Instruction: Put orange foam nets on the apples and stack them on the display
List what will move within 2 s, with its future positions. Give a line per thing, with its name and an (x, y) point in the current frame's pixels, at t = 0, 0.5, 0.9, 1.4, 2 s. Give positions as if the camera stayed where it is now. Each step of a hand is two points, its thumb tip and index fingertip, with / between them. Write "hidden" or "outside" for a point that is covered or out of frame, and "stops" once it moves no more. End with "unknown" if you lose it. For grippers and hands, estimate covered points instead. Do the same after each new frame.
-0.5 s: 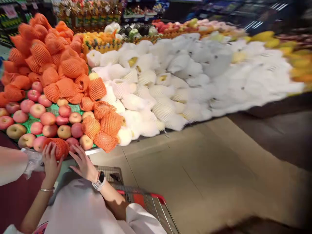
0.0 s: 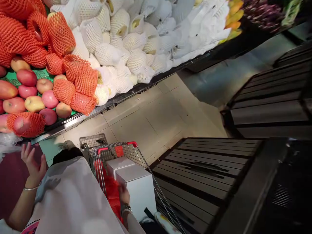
orange foam net: hidden hidden (93, 181) (57, 154) (48, 139)
left hand: (43, 153)/(34, 147) (53, 191)/(55, 184) (88, 187)/(88, 177) (42, 164)/(48, 161) (40, 143)/(37, 132)

